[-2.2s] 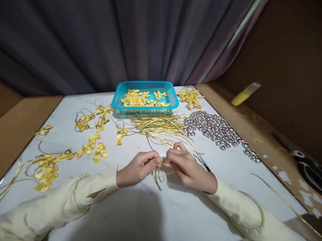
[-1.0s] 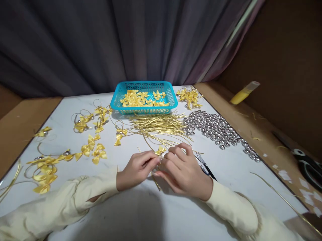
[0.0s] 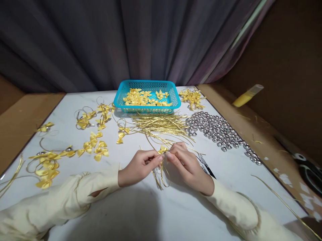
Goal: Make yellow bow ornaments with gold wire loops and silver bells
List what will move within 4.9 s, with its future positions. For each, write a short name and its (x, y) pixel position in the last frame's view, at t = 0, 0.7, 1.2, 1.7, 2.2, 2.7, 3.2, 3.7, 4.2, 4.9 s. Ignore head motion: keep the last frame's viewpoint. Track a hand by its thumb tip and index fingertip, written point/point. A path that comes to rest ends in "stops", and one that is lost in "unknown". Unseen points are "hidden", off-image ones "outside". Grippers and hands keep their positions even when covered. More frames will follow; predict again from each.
yellow bow ornament with gold wire: (162, 158) (161, 158) (161, 156) (160, 156) (153, 150) (156, 152) (151, 151) (146, 142) (145, 142) (147, 150)
black thread snips: (207, 167) (207, 167) (207, 167) (210, 160) (164, 126) (157, 133) (154, 133) (155, 131) (157, 130) (162, 128)
left hand: (163, 157)/(157, 168) (163, 156)/(156, 169) (161, 153)/(151, 165) (160, 147)/(161, 159) (157, 136)/(155, 153) (151, 133)/(153, 143) (148, 131)/(148, 137) (148, 125)/(147, 134) (146, 124)/(145, 132) (155, 138)/(162, 134)
right hand: (169, 155)/(170, 165) (168, 153)/(171, 166) (191, 144)/(194, 147) (217, 169)/(204, 157) (170, 150)/(160, 151) (163, 146)/(162, 156) (161, 146)/(161, 156) (160, 144)/(160, 155) (163, 145)/(162, 154) (169, 144)/(166, 152)

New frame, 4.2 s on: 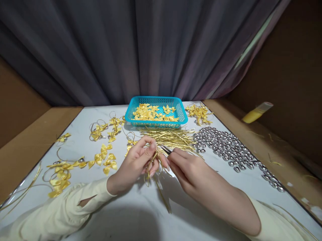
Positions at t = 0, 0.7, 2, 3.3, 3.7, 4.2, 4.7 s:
yellow bow ornament with gold wire: (155, 161) (157, 170) (160, 175) (156, 167) (158, 168) (158, 174) (160, 177)
black thread snips: (168, 152) (173, 150) (174, 159) (193, 171) (183, 170) stops
left hand: (157, 143)/(155, 150) (165, 158)/(172, 153) (168, 159)/(162, 149) (155, 149)/(167, 147) (158, 150)/(170, 147) (165, 158)/(173, 146) (168, 164)/(173, 148)
right hand: (172, 164)/(171, 174) (178, 164)/(175, 172) (176, 173)/(171, 179) (182, 169)/(182, 171) (180, 171)/(183, 173) (183, 167)/(192, 183) (182, 168)/(191, 182)

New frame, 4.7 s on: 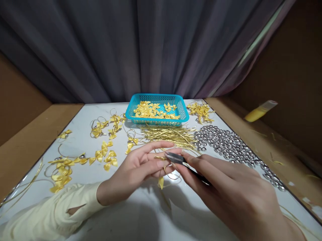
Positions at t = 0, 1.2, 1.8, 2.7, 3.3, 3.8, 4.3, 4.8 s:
yellow bow ornament with gold wire: (162, 173) (162, 172) (162, 174) (163, 173) (161, 174) (164, 180) (166, 185) (166, 178)
black thread snips: (188, 167) (188, 169) (188, 169) (181, 165) (195, 164) (188, 161) (188, 167) (188, 164)
left hand: (169, 161)/(175, 145) (168, 158)/(174, 145) (170, 158)/(172, 147) (173, 159)/(171, 145) (169, 159)/(169, 144) (172, 166)/(172, 136) (176, 179)/(177, 145) (173, 170)/(174, 169)
right hand: (185, 164)/(193, 179) (187, 169)/(195, 184) (187, 172)/(194, 185) (187, 173)/(190, 186) (187, 162)/(191, 160) (176, 166)/(168, 170) (177, 173)/(173, 183) (186, 168)/(185, 180)

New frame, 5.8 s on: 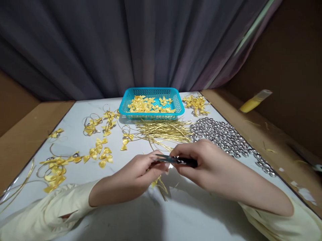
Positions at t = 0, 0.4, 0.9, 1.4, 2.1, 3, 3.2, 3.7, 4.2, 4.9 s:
yellow bow ornament with gold wire: (158, 179) (160, 178) (161, 173) (161, 172) (163, 168) (158, 164) (157, 164) (154, 164) (154, 165) (158, 165)
black thread snips: (180, 161) (183, 158) (187, 153) (181, 155) (180, 155) (193, 148) (195, 152) (188, 165) (188, 164) (182, 155)
left hand: (166, 163)/(166, 173) (163, 162)/(167, 171) (165, 161)/(169, 170) (162, 157)/(166, 165) (161, 155)/(163, 160) (156, 158)/(160, 169) (156, 159)/(161, 168) (151, 159)/(156, 168) (154, 158)/(159, 168) (161, 160)/(165, 177)
right hand: (178, 165)/(175, 172) (178, 162)/(174, 170) (176, 158)/(174, 167) (179, 162)/(179, 171) (186, 163)/(182, 166) (172, 152)/(173, 152) (180, 157)/(178, 155) (177, 175)/(180, 163) (178, 174)/(180, 161) (173, 162)/(177, 150)

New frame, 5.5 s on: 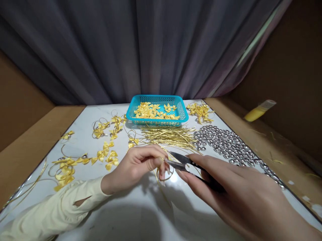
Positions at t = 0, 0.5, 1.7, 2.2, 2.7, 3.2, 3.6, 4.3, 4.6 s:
yellow bow ornament with gold wire: (164, 166) (164, 166) (166, 163) (165, 162) (169, 163) (169, 164) (174, 169) (177, 176) (173, 176)
black thread snips: (194, 170) (194, 170) (181, 152) (192, 154) (195, 154) (188, 149) (198, 159) (204, 168) (199, 165)
trimmed piece of gold wire: hidden hidden hidden hidden hidden hidden (183, 178) (191, 187) (184, 182)
left hand: (163, 159)/(167, 171) (165, 160)/(167, 173) (168, 155)/(169, 170) (164, 154)/(167, 168) (164, 156)/(170, 162) (169, 161)/(176, 167) (173, 166)/(177, 166) (175, 169)/(175, 175) (175, 175)/(178, 178)
right hand: (185, 175)/(187, 163) (187, 176)/(188, 169) (172, 157)/(176, 146) (183, 157)/(187, 154) (172, 166)/(179, 155) (175, 159)/(181, 158) (187, 168)/(194, 183) (192, 177)/(217, 191) (187, 169)/(194, 182)

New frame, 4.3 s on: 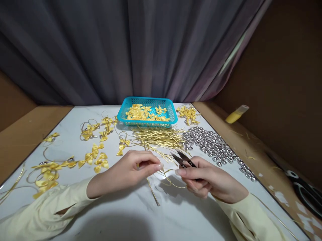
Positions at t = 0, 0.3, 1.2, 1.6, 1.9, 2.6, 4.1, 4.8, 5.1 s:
yellow bow ornament with gold wire: (163, 171) (160, 172) (155, 167) (140, 178) (144, 180) (140, 181) (142, 181) (144, 185) (144, 186)
black thread snips: (186, 163) (182, 160) (190, 152) (194, 149) (196, 148) (195, 148) (202, 154) (175, 175) (178, 171)
trimmed piece of gold wire: (175, 181) (169, 177) (171, 161) (173, 159) (176, 157) (175, 159) (179, 156) (192, 162) (192, 162)
left hand: (161, 166)/(162, 171) (161, 171)/(165, 174) (158, 167)/(161, 159) (161, 160)/(161, 168) (160, 168)/(164, 166) (161, 175)/(162, 174) (163, 168)/(167, 174) (163, 170)/(165, 184) (162, 170)/(169, 177)
right hand: (176, 171)/(196, 183) (172, 164)/(178, 177) (179, 151)/(196, 168) (184, 145)/(185, 157) (186, 142)/(188, 156) (184, 143)/(185, 155) (190, 155)/(202, 159) (168, 175)/(159, 170) (172, 171)/(163, 172)

